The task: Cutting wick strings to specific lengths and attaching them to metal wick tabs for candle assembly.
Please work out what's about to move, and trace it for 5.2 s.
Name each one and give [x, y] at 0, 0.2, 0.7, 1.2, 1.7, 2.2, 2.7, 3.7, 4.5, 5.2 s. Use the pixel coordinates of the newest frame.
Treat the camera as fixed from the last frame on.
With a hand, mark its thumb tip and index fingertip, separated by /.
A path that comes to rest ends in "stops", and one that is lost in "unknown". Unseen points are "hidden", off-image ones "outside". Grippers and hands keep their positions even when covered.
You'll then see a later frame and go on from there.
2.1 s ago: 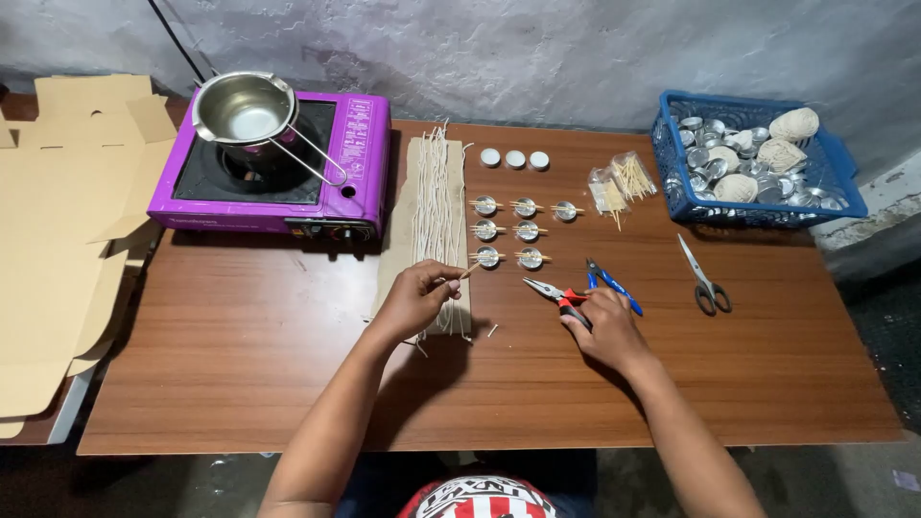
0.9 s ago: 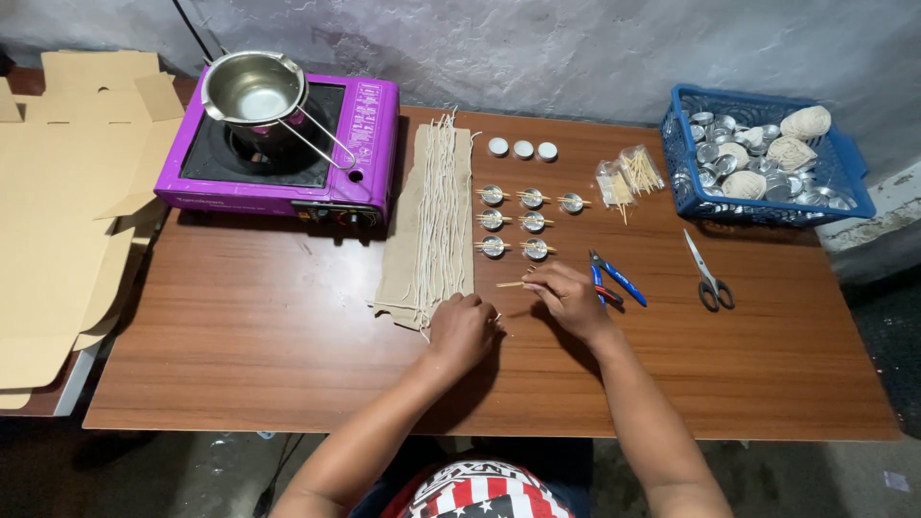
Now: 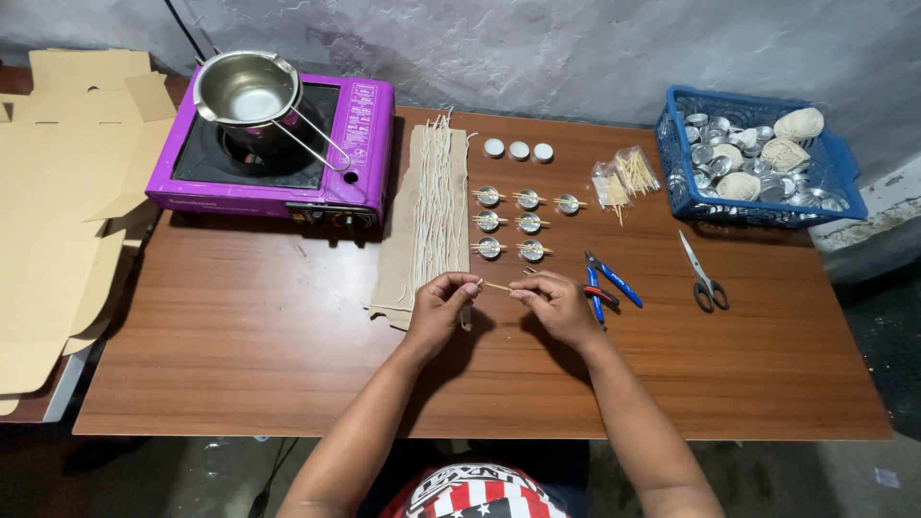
wooden toothpick wick holder: [498, 286] [496, 286] [497, 293] [498, 300] [500, 301] [497, 305] stops
short white wick piece: [479, 282] [480, 282] [483, 286] [488, 295] [492, 297] [490, 305] stops
left hand: [478, 287]/[479, 279] [479, 287]/[480, 279] [481, 293]/[481, 284] [486, 297]/[487, 290] [483, 300]/[478, 288] [490, 307]/[469, 294] [486, 310]/[465, 293] [491, 315]/[468, 300] [487, 308]/[487, 303] [487, 313]/[488, 308]
right hand: [515, 293]/[511, 287] [511, 295]/[507, 289] [507, 302]/[504, 295] [509, 311]/[506, 303] [511, 310]/[508, 302] [510, 314]/[508, 308] [507, 320]/[505, 314] [505, 322]/[503, 317] [507, 318]/[507, 313] [505, 311]/[505, 309]

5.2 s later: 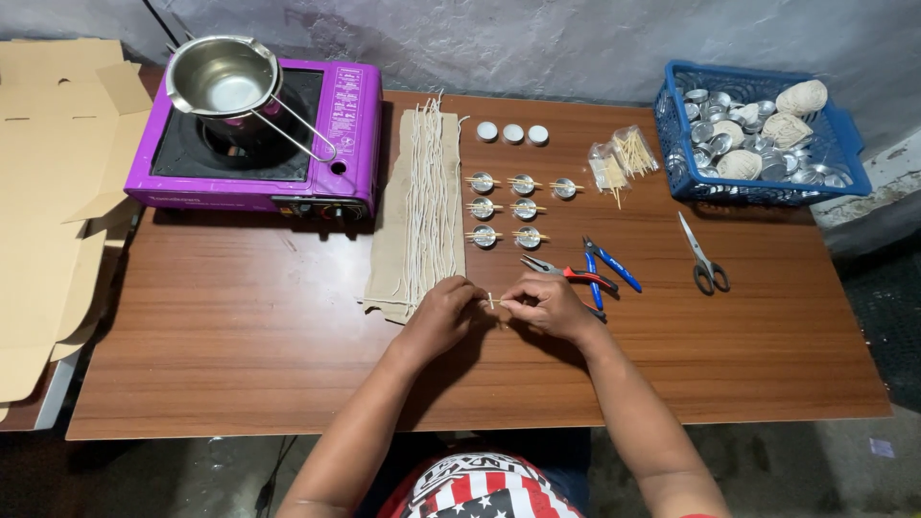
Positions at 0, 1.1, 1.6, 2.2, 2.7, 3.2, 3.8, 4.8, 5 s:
aluminium tealight cup: hidden hidden hidden hidden hidden hidden [750, 133] [571, 211] [566, 212]
short white wick piece: [491, 301] [484, 293] [486, 293] [485, 293] [486, 290] [486, 292] [480, 286] stops
left hand: [483, 305]/[484, 300] [480, 297]/[479, 290] [481, 297]/[478, 293] stops
right hand: [502, 303]/[501, 301] [508, 297]/[509, 271] [504, 296]/[504, 291] [657, 184]/[654, 182] [715, 152]/[713, 138] [712, 155]/[710, 158] [746, 138]/[743, 134] [562, 224]/[571, 198] [559, 227]/[568, 200]

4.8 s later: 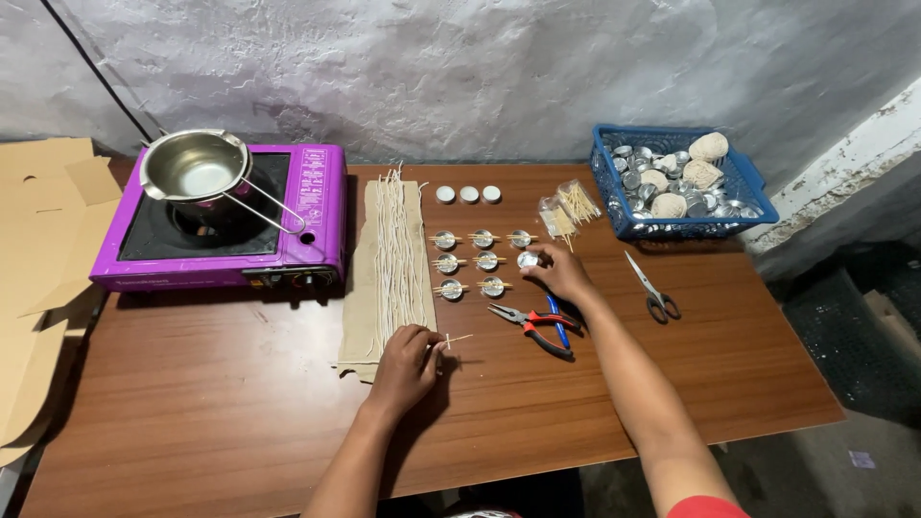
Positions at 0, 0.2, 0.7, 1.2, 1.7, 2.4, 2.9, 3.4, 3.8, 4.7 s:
blue wire cutters: [555, 312] [555, 312] [555, 303] [576, 334] [566, 319] stops
wooden toothpick wick holder: [455, 338] [454, 339] [454, 337] [456, 338] [455, 337] [462, 336] [468, 341] [529, 258] stops
short white wick piece: [448, 341] [449, 340] [448, 339] [449, 339] [448, 339] [457, 339] [464, 343] [523, 261] stops
right hand: [522, 273]/[527, 249] [520, 276]/[524, 251] [529, 292]/[541, 277] [541, 315]/[543, 310] [527, 279]/[524, 266] [478, 331]/[474, 329] [478, 337]/[476, 335] [542, 259]/[542, 255] [539, 261]/[538, 258] [523, 277]/[526, 250]

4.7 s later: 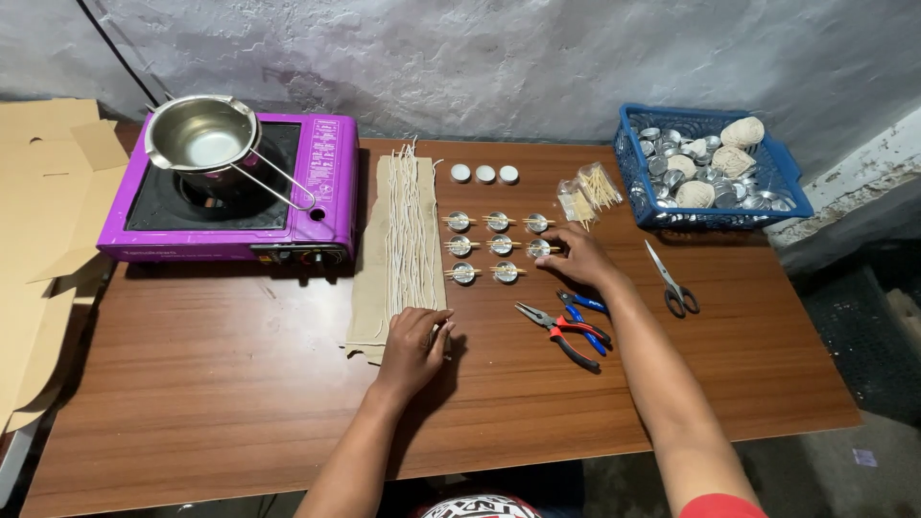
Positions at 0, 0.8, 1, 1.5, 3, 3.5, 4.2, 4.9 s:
black-handled scissors: [672, 283] [672, 283] [672, 283] [672, 283] [662, 297] [651, 281] [503, 369] [484, 365]
length of white wick string: hidden hidden [400, 335] [383, 345] hidden [465, 333] [456, 321] [465, 331]
left hand: [450, 324]/[451, 315] [417, 313]/[420, 306] [389, 332]/[401, 328] [379, 355]/[385, 341] [413, 335]/[423, 320] [456, 346]/[451, 341] [446, 335]/[447, 329] [457, 340]/[459, 336]
right hand: [539, 263]/[543, 234] [551, 260]/[555, 236] [569, 272]/[567, 261] [639, 289]/[639, 281] [662, 317]/[667, 309] [641, 294]/[657, 282] [510, 391]/[504, 366] [484, 389]/[482, 367]

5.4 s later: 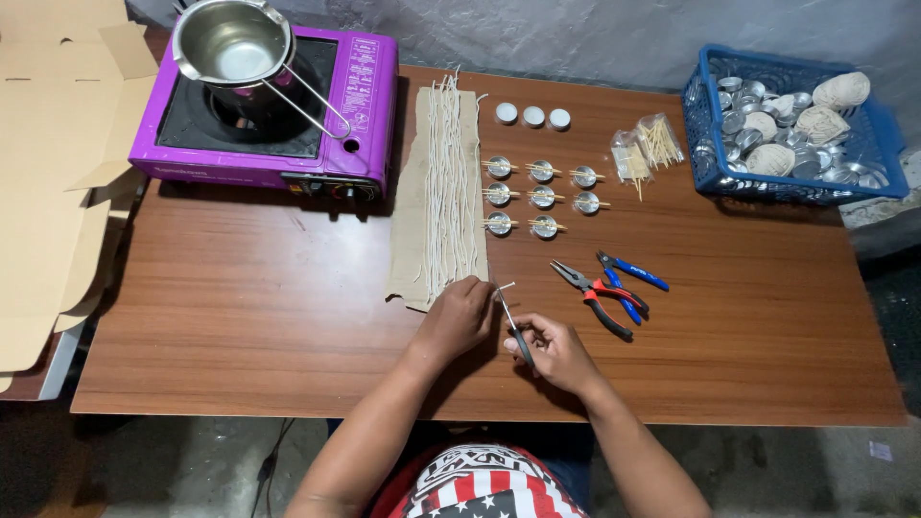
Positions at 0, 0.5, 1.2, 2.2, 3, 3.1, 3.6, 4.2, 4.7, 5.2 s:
black-handled scissors: [514, 325] [515, 326] [517, 329] [590, 288] [733, 266] [732, 265] stops
length of white wick string: [499, 289] [502, 291] [505, 296] [444, 277] [403, 269] stops
left hand: [490, 295]/[491, 294] [491, 299]/[492, 294] [495, 301]/[496, 300] [432, 278]/[442, 266] [479, 307]/[479, 290] [480, 308]/[480, 288] [472, 303]/[469, 279] [456, 282]/[457, 268] stops
right hand: [507, 345]/[507, 325] [504, 347]/[505, 325] [505, 348]/[508, 329] [591, 326]/[587, 290] [729, 282]/[740, 272] [726, 282]/[735, 272] [737, 281]/[732, 269] [635, 202]/[633, 191] [632, 198]/[626, 178] [639, 207]/[625, 177]

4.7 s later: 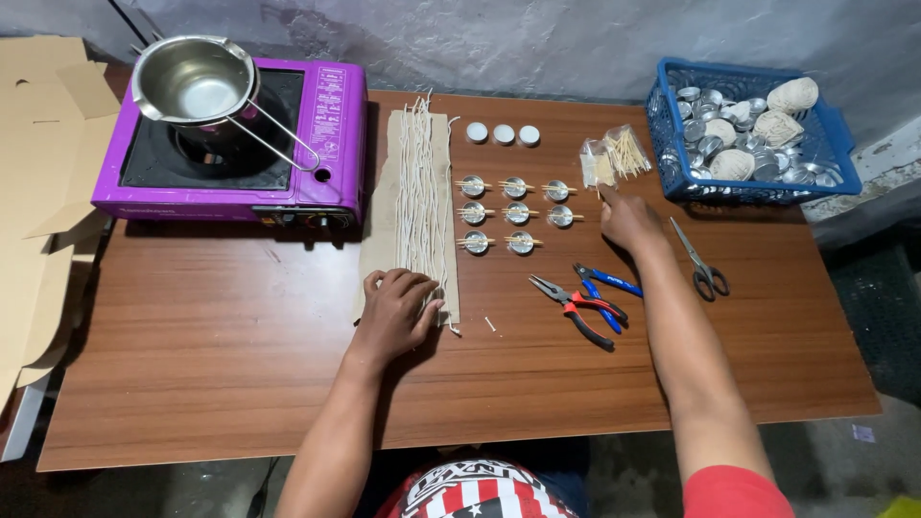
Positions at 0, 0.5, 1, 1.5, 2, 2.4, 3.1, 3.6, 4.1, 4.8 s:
wooden toothpicks: hidden [599, 198] [598, 201] [600, 203] [602, 213] [610, 213] [473, 308] [466, 304] [467, 309] [469, 320]
left hand: [438, 303]/[437, 288] [437, 302]/[436, 287] [436, 297]/[435, 284] [431, 295]/[432, 281] [433, 295]/[432, 281] [438, 295]/[438, 280] [465, 303]/[462, 285] [468, 306]/[462, 287] [467, 306]/[462, 291] [453, 321]/[461, 316]
right hand: [607, 208]/[599, 189] [613, 217]/[597, 188] [624, 230]/[602, 217] [601, 219]/[606, 205] [614, 226]/[617, 225] [612, 231]/[614, 233] [483, 313]/[477, 308] [475, 316]/[470, 308] [475, 320]/[471, 310] [471, 325]/[479, 327]

